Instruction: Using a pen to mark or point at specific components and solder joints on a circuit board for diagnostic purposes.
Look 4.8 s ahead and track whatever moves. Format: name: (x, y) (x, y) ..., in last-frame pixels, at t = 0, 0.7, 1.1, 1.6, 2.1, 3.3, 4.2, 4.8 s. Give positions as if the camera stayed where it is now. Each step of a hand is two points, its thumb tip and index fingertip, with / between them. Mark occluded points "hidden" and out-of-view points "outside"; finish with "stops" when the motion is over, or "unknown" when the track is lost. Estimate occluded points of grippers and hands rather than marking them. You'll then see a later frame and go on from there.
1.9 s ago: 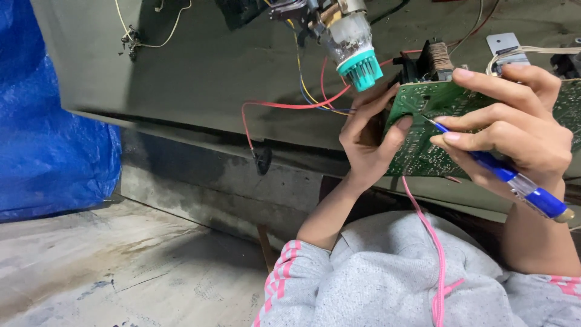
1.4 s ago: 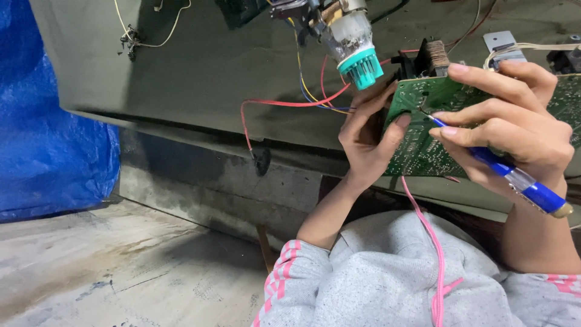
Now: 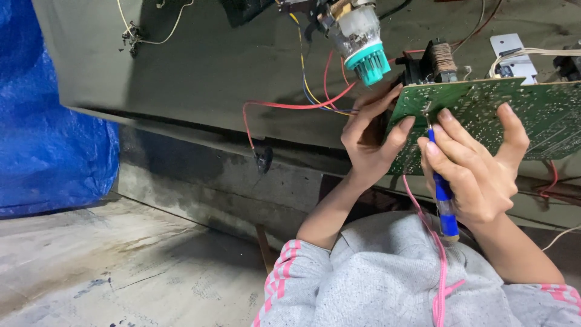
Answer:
green circuit board: (486, 124) (489, 125) (490, 125) (491, 125) (491, 125) (493, 125) (498, 123) (498, 123)
blue pen-style tester screwdriver: (441, 183) (448, 181) (448, 180) (447, 182) (459, 184) (462, 185) (461, 182) (448, 180)
right hand: (420, 143)/(422, 148) (422, 139)/(427, 148) (423, 137)/(424, 148) (424, 139)/(422, 147) (428, 140)/(430, 155) (433, 146)/(433, 157) (432, 141)/(434, 153) (430, 146)/(424, 156)

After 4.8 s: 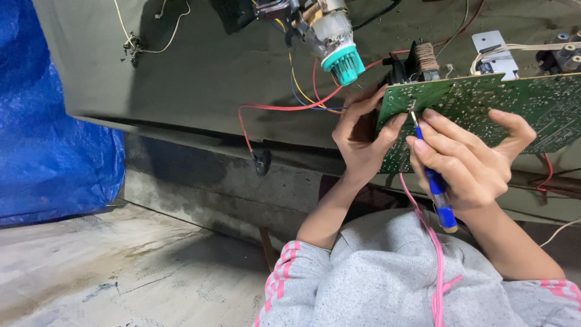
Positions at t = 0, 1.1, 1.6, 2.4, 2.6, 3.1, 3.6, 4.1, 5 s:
blue pen-style tester screwdriver: (432, 174) (446, 172) (444, 169) (442, 173) (443, 170) (444, 171) (444, 171) (445, 173) (462, 173)
right hand: (413, 143)/(409, 152) (424, 131)/(431, 148) (420, 127)/(428, 143) (419, 130)/(427, 146) (423, 126)/(428, 146) (424, 126)/(430, 146) (424, 127)/(431, 148) (423, 127)/(430, 150) (435, 130)/(445, 149)

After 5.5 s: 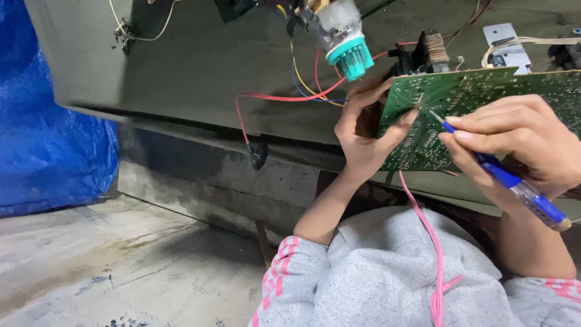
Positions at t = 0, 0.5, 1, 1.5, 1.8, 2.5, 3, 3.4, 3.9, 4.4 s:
blue pen-style tester screwdriver: (500, 173) (491, 163) (485, 164) (494, 161) (497, 162) (430, 181) (430, 174) (433, 175) (431, 175) (439, 175)
right hand: (439, 137)/(458, 135) (427, 128)/(447, 132) (420, 125)/(439, 129) (425, 124)/(445, 130) (427, 120)/(447, 129) (402, 134)/(413, 150) (408, 125)/(416, 142) (410, 124)/(418, 141) (409, 129)/(417, 143) (415, 129)/(426, 144)

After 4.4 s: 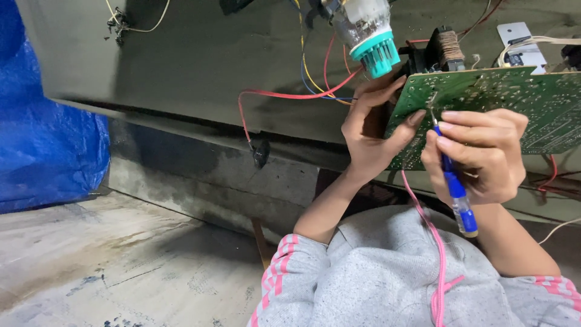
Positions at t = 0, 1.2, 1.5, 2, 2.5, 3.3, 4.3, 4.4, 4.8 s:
blue pen-style tester screwdriver: (452, 177) (446, 163) (445, 164) (446, 169) (469, 168) (452, 173) (455, 171) (471, 174) (462, 173)
right hand: (428, 129)/(440, 146) (429, 124)/(437, 133) (428, 126)/(434, 136) (425, 133)/(431, 142) (438, 123)/(451, 145) (428, 124)/(439, 148) (426, 134)/(436, 147) (433, 129)/(445, 145) (433, 126)/(445, 148)

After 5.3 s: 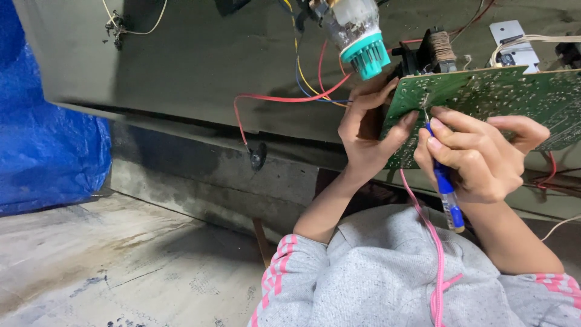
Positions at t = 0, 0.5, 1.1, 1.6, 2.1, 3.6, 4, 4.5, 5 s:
green circuit board: (483, 110) (500, 111) (497, 110) stops
blue pen-style tester screwdriver: (442, 174) (463, 178) (458, 163) (460, 162) (458, 162) (450, 165) (452, 166) (447, 167) (451, 164)
right hand: (424, 125)/(432, 153) (433, 124)/(443, 148) (430, 120)/(444, 131) (436, 117)/(449, 134) (433, 117)/(445, 133) (426, 125)/(438, 139) (426, 134)/(436, 141) (426, 127)/(438, 145) (428, 124)/(444, 145)

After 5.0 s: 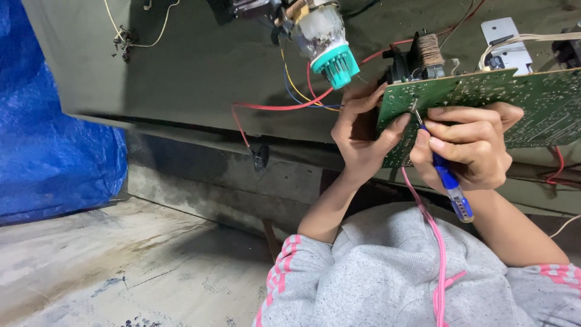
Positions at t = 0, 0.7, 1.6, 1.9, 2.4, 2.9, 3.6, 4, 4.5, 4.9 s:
green circuit board: (483, 110) (481, 108) (480, 108) (481, 108) (477, 112) (472, 116) (475, 117) (492, 140) (494, 146) (492, 137)
blue pen-style tester screwdriver: (442, 168) (450, 169) (435, 172) (431, 177) (478, 170) (517, 147) (506, 141) (467, 184) (429, 180) (432, 175)
left hand: (404, 118)/(382, 97) (404, 116)/(381, 95) (403, 117)/(381, 97) (390, 115)/(380, 97) (397, 121)/(380, 96) (382, 117)/(377, 83) (388, 91)/(390, 34) (387, 102)/(424, 61) (391, 115)/(432, 77) (391, 113)/(430, 77)
right hand: (418, 128)/(434, 149) (419, 129)/(433, 145) (412, 128)/(419, 151) (406, 130)/(414, 149) (451, 126)/(466, 137) (464, 102)/(469, 106) (465, 90)/(473, 115) (462, 140)/(460, 130) (413, 138)/(425, 152) (413, 136)/(424, 151)

